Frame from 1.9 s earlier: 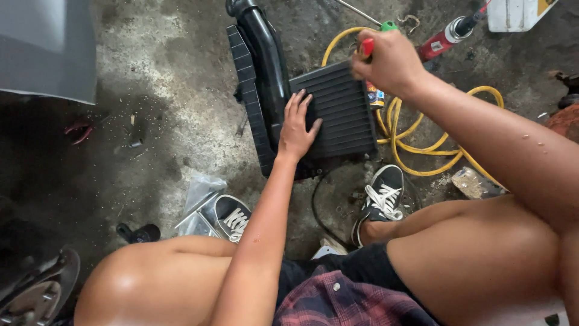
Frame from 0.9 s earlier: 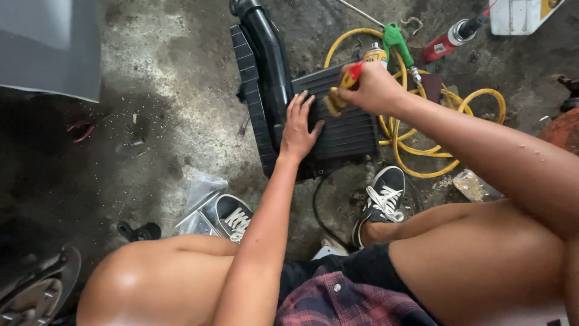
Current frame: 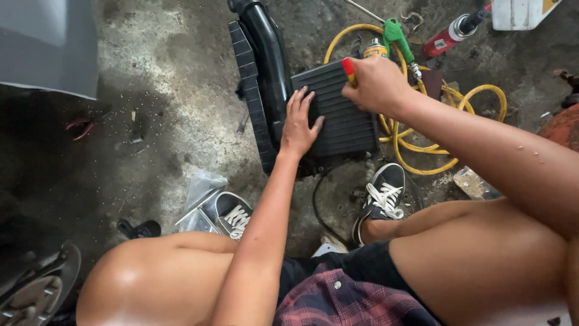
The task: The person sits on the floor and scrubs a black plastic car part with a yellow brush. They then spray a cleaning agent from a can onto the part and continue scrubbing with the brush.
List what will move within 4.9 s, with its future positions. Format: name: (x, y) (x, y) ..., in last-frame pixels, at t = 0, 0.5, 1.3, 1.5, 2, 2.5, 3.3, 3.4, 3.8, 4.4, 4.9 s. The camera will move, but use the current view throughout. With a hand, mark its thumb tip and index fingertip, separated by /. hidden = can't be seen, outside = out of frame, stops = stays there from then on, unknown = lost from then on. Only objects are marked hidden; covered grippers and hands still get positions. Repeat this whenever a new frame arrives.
yellow brush with red tip: (350, 74) (307, 99) (279, 103) (296, 106) (298, 102) (292, 105) (294, 117) (287, 116) (297, 114) (269, 130) (272, 135)
left hand: (321, 116)/(313, 93) (332, 101)/(328, 93) (299, 104)/(293, 107) (313, 110)/(304, 105) (310, 114)/(304, 111) (303, 119)/(299, 109) (311, 120)/(300, 117) (301, 121)/(293, 117) (315, 117)/(306, 117) (286, 131)/(281, 132) (288, 132)/(282, 131)
right hand: (352, 84)/(363, 83) (347, 83)/(347, 70) (364, 106)/(359, 90) (362, 104)/(357, 87) (362, 105)/(359, 90) (362, 106)/(360, 90) (355, 130)/(335, 108) (358, 127)/(340, 106) (362, 139)/(345, 114) stops

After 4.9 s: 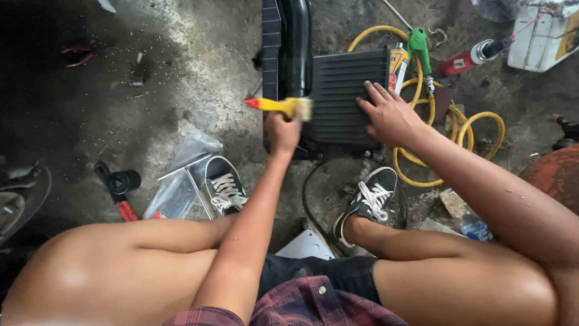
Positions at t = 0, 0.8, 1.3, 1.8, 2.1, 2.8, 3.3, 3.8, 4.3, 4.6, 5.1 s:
yellow brush with red tip: (281, 107) (284, 101) (287, 77) (292, 59) (318, 59) (279, 95) (289, 106) (294, 104) (292, 104) (297, 103) (293, 97)
left hand: (299, 107)/(293, 105) (300, 106)/(295, 103) (306, 81)/(297, 80) (304, 66)/(295, 63) (334, 66)/(324, 63) (295, 95)/(288, 95) (306, 107)/(299, 107) (311, 108)/(304, 106) (311, 110)/(304, 107) (316, 115)/(309, 110) (307, 110)/(301, 105)

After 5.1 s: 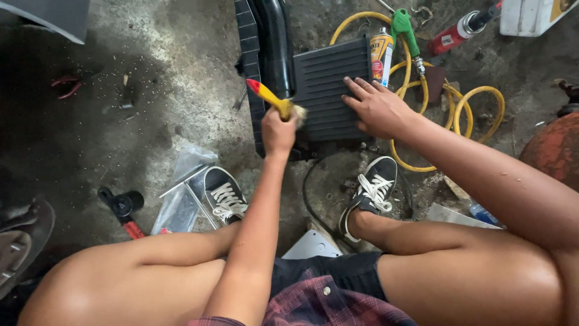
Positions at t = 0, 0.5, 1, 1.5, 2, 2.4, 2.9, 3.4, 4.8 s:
yellow brush with red tip: (277, 101) (336, 98) (346, 83) (357, 69) (363, 84) (372, 79) (383, 71) (379, 75) (350, 66)
left hand: (293, 112)/(287, 108) (332, 112)/(334, 97) (315, 116)/(309, 93) stops
right hand: (361, 124)/(344, 100) (340, 113)/(338, 94) (332, 98)/(345, 79) (340, 85)/(344, 68) (345, 99)/(353, 89) (364, 100)/(363, 83) (379, 80)/(373, 69) (373, 95)/(367, 87) (335, 75)/(340, 66)

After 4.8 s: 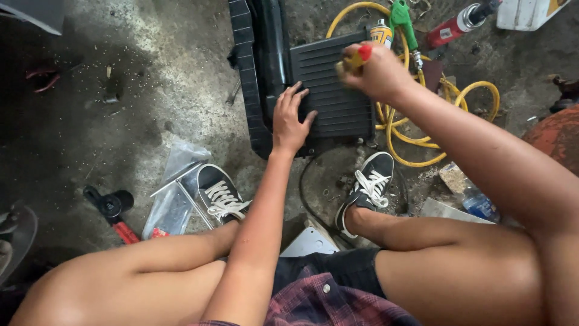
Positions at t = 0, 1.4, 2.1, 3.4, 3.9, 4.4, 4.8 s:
yellow brush with red tip: (354, 61) (350, 63) (360, 54) (330, 31) (307, 37) (317, 39) (346, 37)
right hand: (338, 70)/(343, 60) (343, 92)/(349, 89) (341, 74)/(344, 53) (327, 44)/(335, 46) (299, 45)/(300, 36) (307, 49)/(306, 39) (340, 47)/(342, 40)

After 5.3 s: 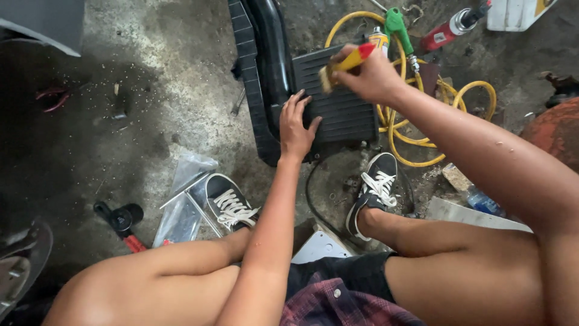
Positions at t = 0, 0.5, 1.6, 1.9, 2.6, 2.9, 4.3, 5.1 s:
yellow brush with red tip: (345, 65) (341, 85) (354, 88) (345, 104) (360, 92) (355, 94) (368, 61) (356, 71)
right hand: (334, 76)/(334, 66) (336, 94)/(331, 80) (355, 100)/(357, 85) (339, 115)/(338, 103) (351, 108)/(355, 93) (353, 112)/(359, 96) (365, 75)/(379, 77) (346, 80)/(353, 75)

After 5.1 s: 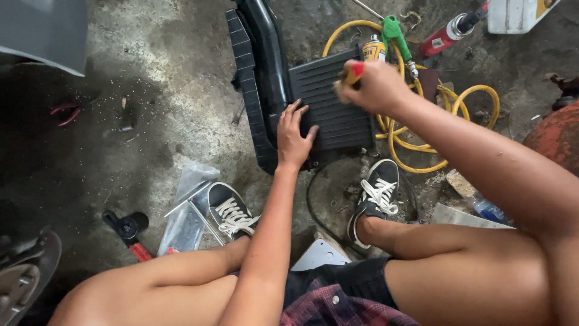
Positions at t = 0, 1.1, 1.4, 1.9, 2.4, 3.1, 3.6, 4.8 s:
yellow brush with red tip: (348, 80) (357, 66) (342, 75) (353, 58) (346, 59) (332, 85) (337, 92) (350, 96)
right hand: (339, 89)/(346, 84) (349, 85)/(360, 74) (337, 88)/(339, 72) (346, 67)/(355, 56) (345, 68)/(351, 57) (328, 91)/(324, 82) (333, 101)/(332, 89) (346, 107)/(347, 94)

